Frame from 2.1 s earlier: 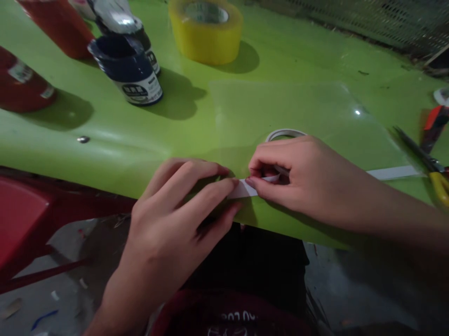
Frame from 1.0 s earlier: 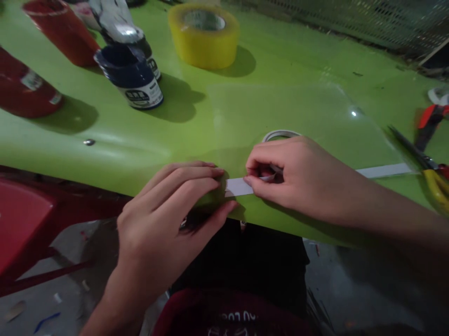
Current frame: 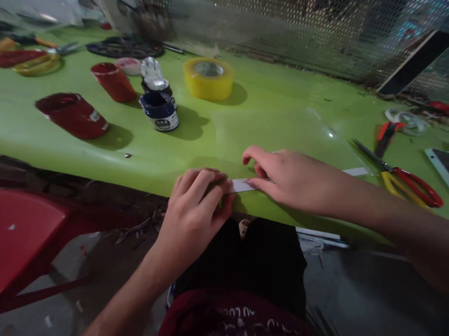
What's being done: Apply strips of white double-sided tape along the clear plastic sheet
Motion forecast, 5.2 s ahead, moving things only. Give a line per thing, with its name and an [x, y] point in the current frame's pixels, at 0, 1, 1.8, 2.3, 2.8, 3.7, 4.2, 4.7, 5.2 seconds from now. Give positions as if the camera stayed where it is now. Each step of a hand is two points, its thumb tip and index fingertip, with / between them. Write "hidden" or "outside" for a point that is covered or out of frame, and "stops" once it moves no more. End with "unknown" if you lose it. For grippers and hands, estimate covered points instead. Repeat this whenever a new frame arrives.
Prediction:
left hand: [226, 195]/[233, 190] [250, 189]/[254, 183] [249, 187]/[255, 183] [248, 188]/[254, 185] [248, 187]/[254, 186] [246, 187]/[252, 187] [247, 188]/[255, 184] [249, 188]/[254, 187] [250, 187]/[255, 191]
right hand: [251, 178]/[249, 168] [283, 178]/[291, 183] [284, 174]/[296, 185] [283, 174]/[292, 182] [284, 173]/[289, 181] [283, 174]/[289, 179] [280, 175]/[287, 178] [280, 176]/[288, 178] [281, 178]/[294, 177]

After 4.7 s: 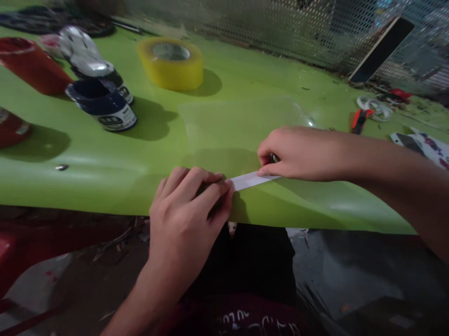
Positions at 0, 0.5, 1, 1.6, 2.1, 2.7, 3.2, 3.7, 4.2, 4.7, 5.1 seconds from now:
white double-sided tape roll: hidden hidden hidden [284, 168] [300, 165] [308, 165] [307, 158] [299, 156] stops
clear plastic sheet: [246, 138] [246, 138] [255, 137] [258, 136] [253, 142] [255, 143] [262, 137] stops
left hand: [227, 191]/[233, 189] [228, 190]/[234, 193] [228, 205]/[238, 187] [248, 192]/[251, 181] [235, 194]/[234, 185] [240, 187]/[236, 199] [238, 189]/[243, 184] [236, 189]/[241, 182] [234, 191]/[241, 183] [269, 176]/[270, 176] [266, 172]/[266, 178]
right hand: [262, 172]/[270, 174] [263, 175]/[276, 172] [262, 175]/[275, 177] [277, 172]/[262, 173] [292, 174]/[281, 175] [286, 169]/[290, 178] [278, 168]/[283, 175] [275, 169]/[281, 175] [277, 167]/[282, 175] [278, 164]/[281, 171] [277, 164]/[282, 171]

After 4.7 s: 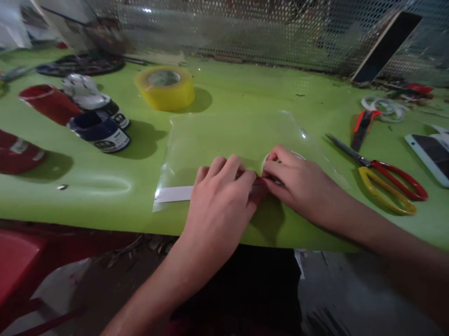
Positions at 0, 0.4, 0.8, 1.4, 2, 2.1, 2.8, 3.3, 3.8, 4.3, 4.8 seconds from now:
white double-sided tape roll: [284, 165] [285, 165] [282, 168] [284, 169] [284, 165] [284, 165] [284, 165] [285, 164] [296, 162] [296, 168] [292, 170]
clear plastic sheet: [237, 149] [237, 149] [237, 149] [237, 149] [237, 149] [237, 149] [237, 149] [237, 149] [237, 149] [220, 153] [212, 158]
left hand: [251, 189]/[252, 189] [249, 185]/[249, 191] [252, 185]/[250, 186] [242, 191]/[249, 186] [235, 192]/[243, 187] [235, 191]/[243, 187] [237, 190]/[242, 194] [237, 192]/[245, 188] [215, 204]/[226, 190] [190, 212]/[205, 194] [229, 205]/[235, 199]
right hand: [262, 175]/[267, 183] [260, 176]/[268, 183] [260, 175]/[268, 182] [263, 175]/[269, 182] [264, 176]/[268, 182] [263, 176]/[267, 182] [261, 178]/[268, 183] [262, 178]/[269, 183] [265, 178]/[273, 182] [270, 181]/[270, 184] [267, 186]/[266, 191]

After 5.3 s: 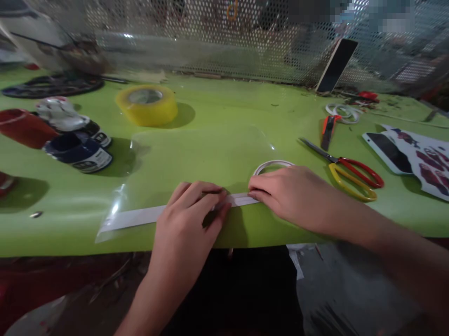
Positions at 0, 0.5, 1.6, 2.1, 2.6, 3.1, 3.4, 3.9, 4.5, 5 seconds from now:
white double-sided tape roll: [274, 172] [270, 170] [266, 171] [266, 170] [282, 171] [279, 174] [282, 176] [281, 173] stops
clear plastic sheet: [196, 166] [195, 165] [195, 165] [195, 165] [195, 165] [182, 170] stops
left hand: [225, 200]/[229, 200] [223, 202]/[227, 204] [223, 202]/[231, 203] [223, 207]/[234, 202] [228, 204]/[237, 195] [221, 203]/[222, 206] [237, 200]/[242, 195] [234, 202]/[236, 201] [231, 200]/[234, 205] [232, 201]/[242, 199]
right hand: [252, 188]/[256, 196] [251, 191]/[260, 199] [251, 194]/[260, 200] [252, 194]/[257, 200] [264, 189]/[268, 193] [261, 193]/[270, 202] [265, 193]/[279, 203] stops

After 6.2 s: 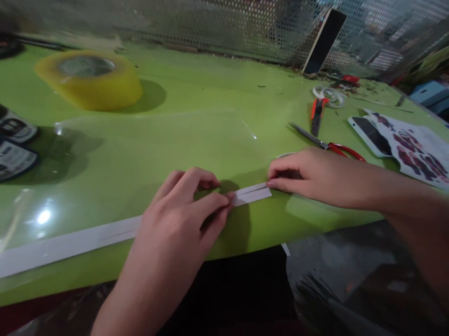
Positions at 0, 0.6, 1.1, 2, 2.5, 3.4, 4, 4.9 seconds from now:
white double-sided tape roll: [288, 162] [286, 163] [285, 163] [286, 164] [286, 165] [291, 170] [290, 170] [293, 173]
left hand: [225, 202]/[231, 205] [226, 201]/[227, 208] [223, 200]/[225, 208] [260, 190]/[256, 197] [260, 191]/[257, 195] [232, 225]/[226, 198] [269, 204]/[269, 190] [263, 203]/[265, 191]
right hand: [267, 183]/[278, 192] [269, 185]/[276, 194] [269, 184]/[276, 193] [266, 187]/[282, 192] [269, 188]/[279, 193] [273, 186]/[278, 192] [279, 182]/[283, 189] [275, 181]/[268, 181]

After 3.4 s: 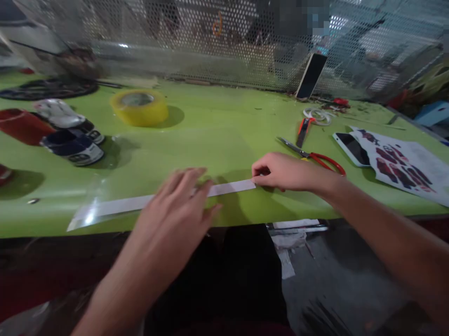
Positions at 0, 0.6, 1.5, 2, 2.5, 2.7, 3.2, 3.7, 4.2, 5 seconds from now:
white double-sided tape roll: [269, 169] [268, 169] [271, 172] [275, 172] [278, 170] [278, 170] [281, 169] stops
left hand: [220, 202]/[218, 185] [249, 192]/[253, 184] [246, 192]/[250, 185] [246, 194]/[250, 185] [247, 197]/[251, 190] [246, 198]/[249, 192] [247, 198]/[247, 196] [249, 194]/[255, 188] [259, 177]/[254, 171] [268, 159]/[263, 153]
right hand: [255, 181]/[260, 186] [260, 178]/[263, 184] [257, 177]/[254, 178] [258, 178]/[253, 179] [262, 180]/[255, 179] [262, 180]/[256, 180] [264, 181]/[259, 183] [263, 183]/[260, 183] [266, 184]/[260, 184] [267, 185]/[259, 187]

